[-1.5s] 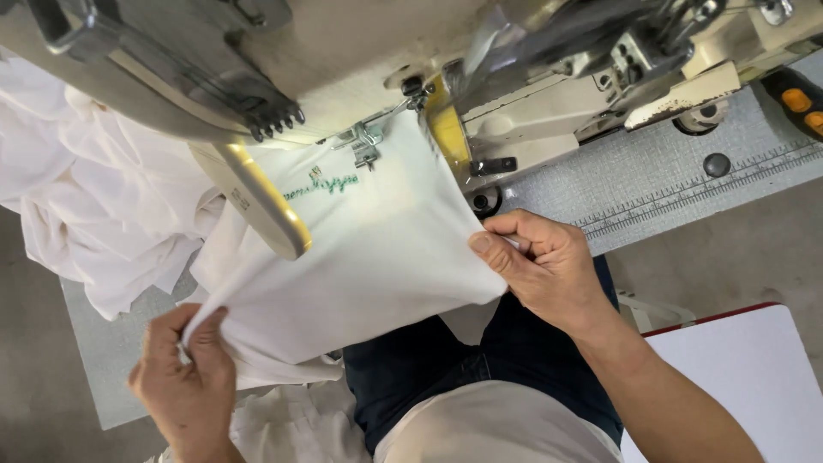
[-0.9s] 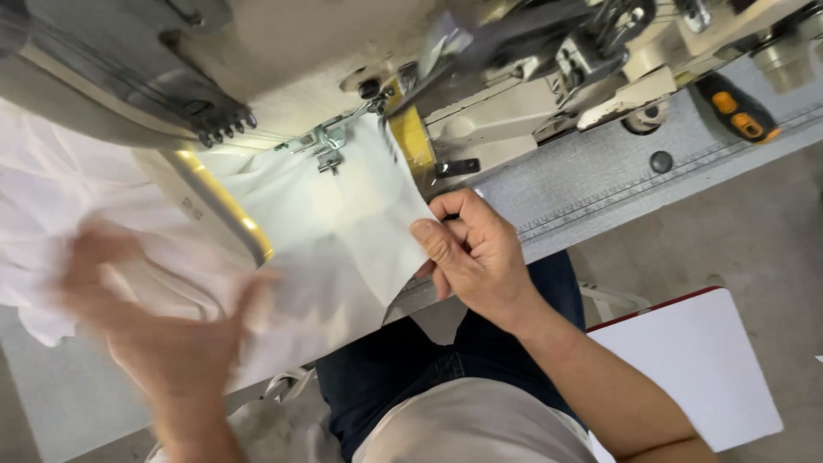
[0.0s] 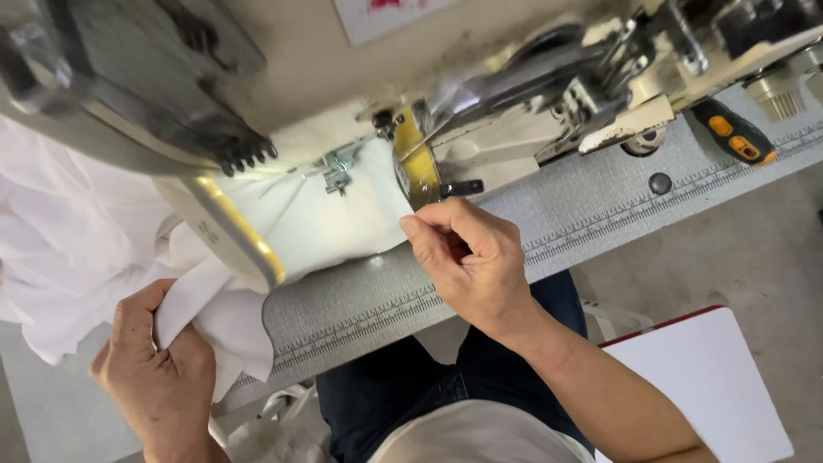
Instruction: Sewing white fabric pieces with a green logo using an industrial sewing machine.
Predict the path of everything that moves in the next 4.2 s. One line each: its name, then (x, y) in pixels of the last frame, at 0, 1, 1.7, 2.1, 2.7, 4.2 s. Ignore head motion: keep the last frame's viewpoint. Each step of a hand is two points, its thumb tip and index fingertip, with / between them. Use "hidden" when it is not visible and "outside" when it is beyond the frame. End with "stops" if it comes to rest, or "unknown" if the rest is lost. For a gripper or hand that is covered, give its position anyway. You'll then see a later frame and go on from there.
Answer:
white fabric piece with green logo: (257, 238) (168, 211) (199, 176) stops
white fabric piece with green logo: hidden hidden outside outside outside (370, 281)
left hand: (164, 332)/(178, 290) (101, 212)/(113, 170) outside/(1, 307) outside outside (283, 226)/(266, 288)
right hand: (407, 226)/(419, 240) (373, 150)/(381, 171) (430, 121)/(426, 113) (540, 158)/(563, 173) (349, 345)/(364, 326) (424, 192)/(427, 205)

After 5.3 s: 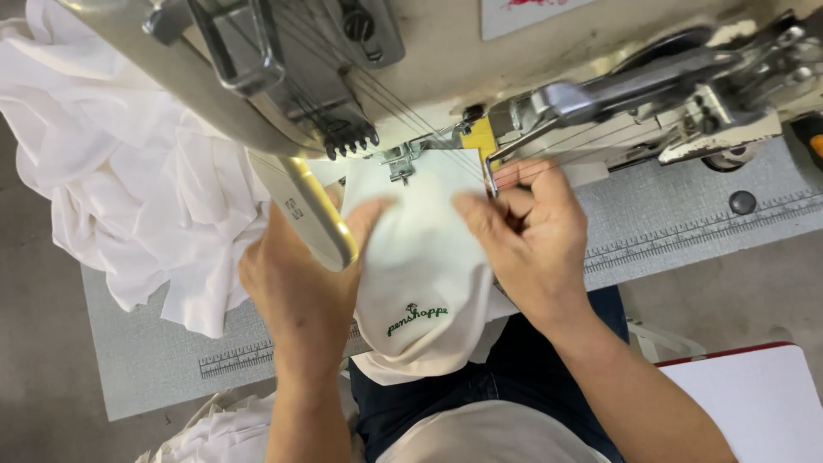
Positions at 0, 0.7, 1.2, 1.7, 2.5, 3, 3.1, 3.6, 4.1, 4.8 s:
white fabric piece with green logo: (418, 277) (418, 310) (411, 325) (412, 332) (384, 304) (349, 293) (363, 282) (376, 280) (359, 276) (356, 268)
left hand: (387, 206)/(328, 204) (362, 423)/(347, 425) (328, 454)/(327, 447) outside/(307, 462) (257, 415)/(248, 393) (208, 311)/(140, 289) (308, 336)/(181, 288) (258, 353)/(257, 350) (222, 305)/(210, 312) (259, 314)/(254, 312)
right hand: (463, 201)/(500, 187) (517, 319)/(534, 329) (530, 337)/(570, 354) (546, 336)/(541, 324) (532, 299)/(528, 287) (515, 281)/(513, 268) (515, 283)/(511, 268) (522, 287)/(519, 269) (512, 268)/(509, 264) (502, 270)/(504, 271)

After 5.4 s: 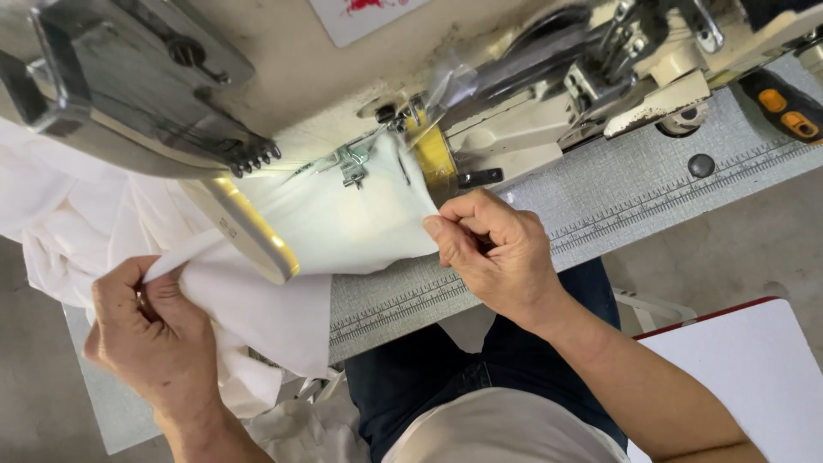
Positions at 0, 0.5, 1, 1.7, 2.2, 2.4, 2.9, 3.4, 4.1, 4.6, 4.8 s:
white fabric piece with green logo: (302, 244) (227, 252) (188, 239) (195, 184) (197, 201) (197, 201) (197, 201) (197, 201) (197, 201) (197, 201) hidden
white fabric piece with green logo: hidden hidden hidden hidden outside outside outside outside (364, 289) (357, 280) (355, 292)
left hand: (150, 257)/(156, 269) (107, 196)/(118, 203) (76, 142)/(81, 135) (107, 132)/(79, 108) outside outside outside outside (315, 237)/(294, 258) (309, 185)/(273, 252) (298, 185)/(281, 207)
right hand: (430, 228)/(442, 236) (410, 196)/(429, 212) (396, 149)/(412, 182) (368, 154)/(384, 165) unknown

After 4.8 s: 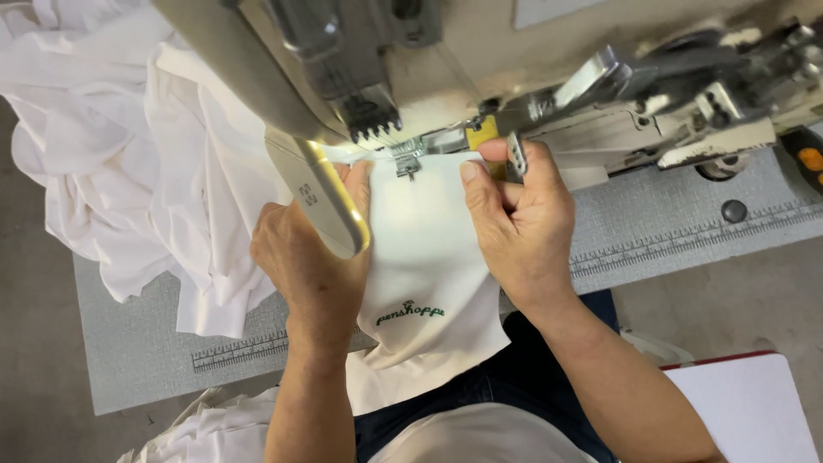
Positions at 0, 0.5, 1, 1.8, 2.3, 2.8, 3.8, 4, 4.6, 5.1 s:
white fabric piece with green logo: (418, 283) (421, 288) (427, 324) (406, 308) (385, 295) (390, 271) (384, 265) (390, 252) (376, 259) (362, 257)
left hand: (363, 171)/(342, 190) (402, 290)/(390, 296) (371, 424)/(374, 401) (298, 429)/(286, 387) (262, 371)/(252, 342) (331, 332)/(272, 280) (240, 249)/(132, 235) (353, 301)/(329, 292) (236, 252)/(233, 258) (335, 282)/(318, 282)
right hand: (470, 170)/(481, 161) (479, 300)/(487, 301) (538, 299)/(534, 302) (545, 327)/(536, 320) (537, 288)/(531, 285) (536, 271)/(519, 262) (510, 261)/(509, 261) (513, 265)/(512, 265) (499, 251)/(502, 257) (497, 247)/(497, 250)

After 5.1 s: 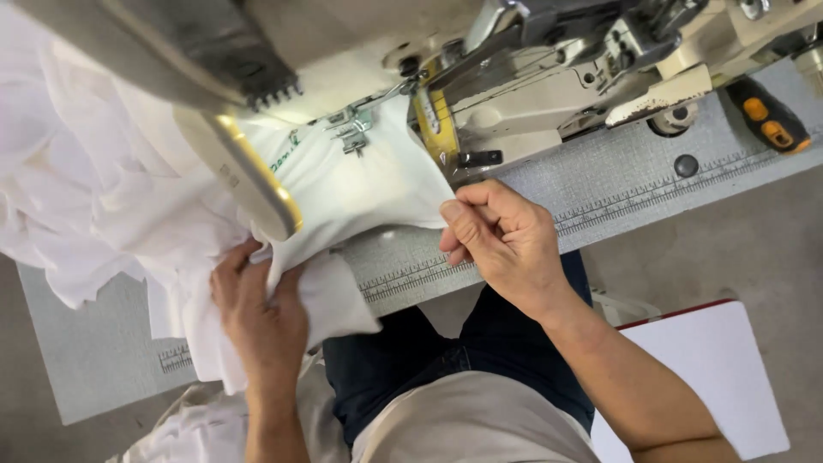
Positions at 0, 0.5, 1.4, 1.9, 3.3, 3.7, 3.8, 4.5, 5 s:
white fabric piece with green logo: (309, 238) (285, 231) (250, 230) (228, 222) (218, 153) (104, 105) (100, 130) (129, 147) (129, 147)
heap of sewn white fabric pieces: (77, 167) (77, 167) (77, 167) (77, 167) outside outside outside (45, 142) (45, 142)
left hand: (291, 267)/(271, 268) (233, 270)/(213, 280) (200, 234)/(191, 249) (181, 216)/(174, 223) (165, 32)/(133, 48) unknown
right hand: (445, 216)/(448, 219) (437, 212)/(444, 224) (420, 197)/(436, 215) (414, 177)/(429, 198) (228, 314)/(224, 250) (72, 222)/(34, 211) (87, 275)/(68, 268) (253, 348)/(242, 335) (248, 347)/(242, 340)

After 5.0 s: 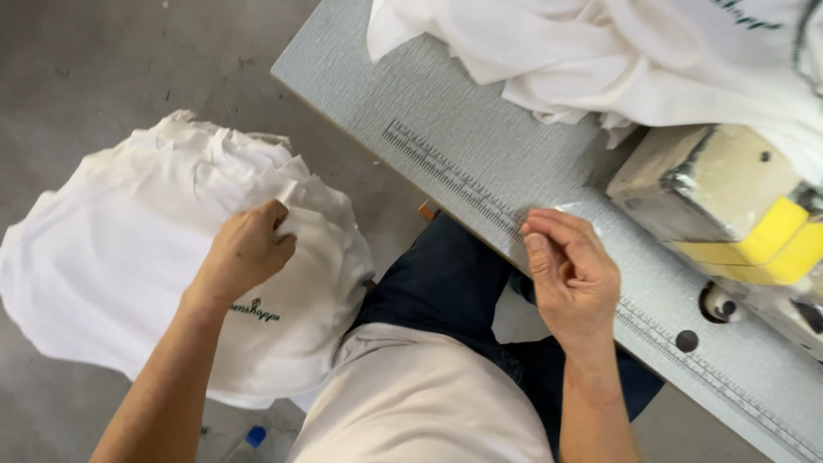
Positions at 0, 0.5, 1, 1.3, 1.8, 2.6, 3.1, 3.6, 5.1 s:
white fabric piece with green logo: (193, 283) (213, 252) (548, 361) outside outside outside outside (757, 335) (721, 291)
left hand: (284, 236)/(278, 225) (297, 225)/(311, 221) (476, 318)/(479, 295) outside (792, 207)/(774, 236) outside/(807, 194) outside (675, 295)/(655, 284) (525, 193)/(518, 173)
right hand: (532, 236)/(530, 225) (550, 252)/(542, 233) outside/(506, 380) (768, 323)/(750, 277) outside/(813, 311) outside outside (754, 377)/(751, 393) (774, 394)/(777, 385)

